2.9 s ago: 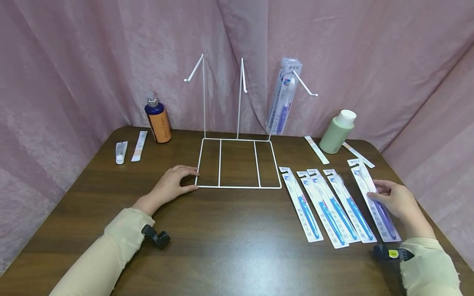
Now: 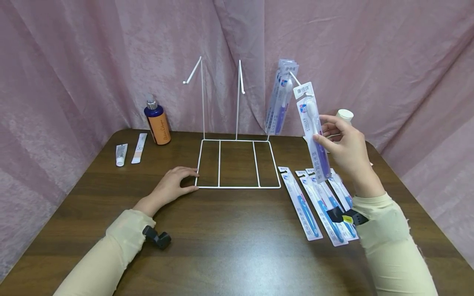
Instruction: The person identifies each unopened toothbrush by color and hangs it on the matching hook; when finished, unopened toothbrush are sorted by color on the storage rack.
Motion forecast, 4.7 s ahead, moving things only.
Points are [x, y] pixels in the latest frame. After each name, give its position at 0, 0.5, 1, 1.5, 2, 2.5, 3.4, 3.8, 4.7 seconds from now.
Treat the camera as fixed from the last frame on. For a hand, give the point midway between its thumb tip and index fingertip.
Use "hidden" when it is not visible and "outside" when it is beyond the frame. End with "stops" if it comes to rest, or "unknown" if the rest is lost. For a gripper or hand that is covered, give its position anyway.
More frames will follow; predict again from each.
packaged purple toothbrush: [313, 132] [304, 126] [294, 115] [289, 109] [286, 106] stops
right hand: [313, 126] [306, 122] [296, 111] [291, 106] [287, 104] [294, 101] [319, 114] [329, 133] [343, 172]

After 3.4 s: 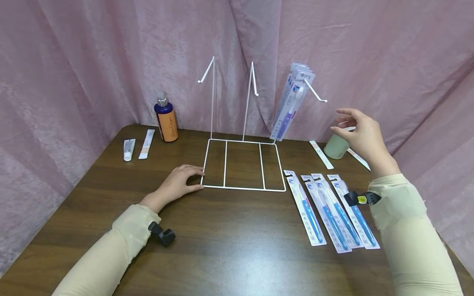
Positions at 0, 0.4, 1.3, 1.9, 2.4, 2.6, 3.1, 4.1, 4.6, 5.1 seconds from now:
packaged blue toothbrush: [353, 211] [353, 211] [353, 211] [353, 211] [353, 210] [353, 210] [358, 208] [367, 166] [351, 149] [308, 139]
right hand: [330, 119] [338, 139] [351, 179] [345, 196] [346, 201] [346, 200] [352, 198] [367, 159] [350, 145] [308, 135]

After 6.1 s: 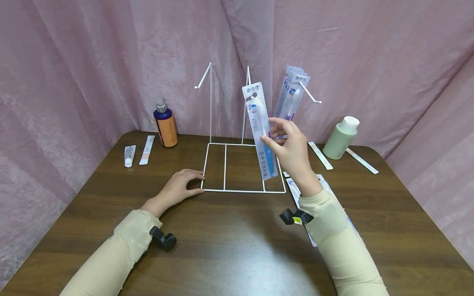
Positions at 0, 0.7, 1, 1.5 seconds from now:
packaged blue toothbrush: [261, 132] [252, 122] [250, 115] hidden
right hand: [262, 129] [254, 120] [252, 112] unknown

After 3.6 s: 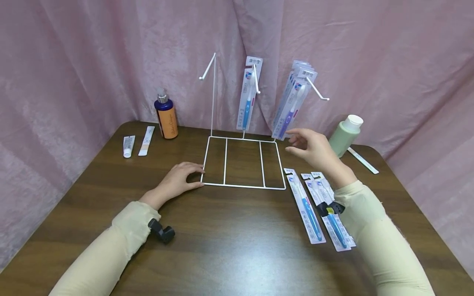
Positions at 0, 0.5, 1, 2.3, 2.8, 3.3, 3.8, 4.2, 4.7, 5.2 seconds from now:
packaged blue toothbrush: [331, 200] [331, 200] [331, 200] [336, 208] [346, 205] [354, 190] [357, 165] [345, 143] [307, 132] [277, 128]
right hand: [284, 141] [310, 163] [328, 183] [329, 196] [339, 193] [348, 177] [356, 152] [347, 135] [308, 125] [280, 123]

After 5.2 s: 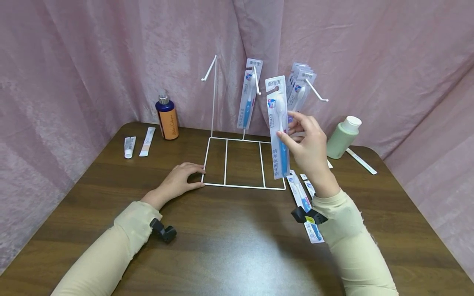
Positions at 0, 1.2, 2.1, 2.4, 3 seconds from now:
packaged blue toothbrush: [278, 127] [259, 123] [254, 108] [252, 108] hidden
right hand: [280, 124] [260, 119] [255, 104] [255, 100] unknown

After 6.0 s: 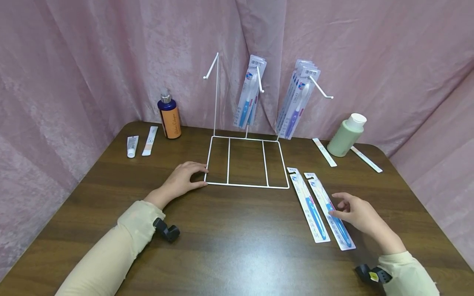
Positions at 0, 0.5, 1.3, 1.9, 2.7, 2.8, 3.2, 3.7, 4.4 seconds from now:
packaged blue toothbrush: [330, 211] [330, 211] [339, 200] [326, 177] [288, 131] [283, 129] [276, 127] [266, 126] [259, 112]
right hand: [327, 205] [326, 208] [336, 199] [325, 179] [290, 140] [286, 139] [278, 136] [269, 134] [259, 121]

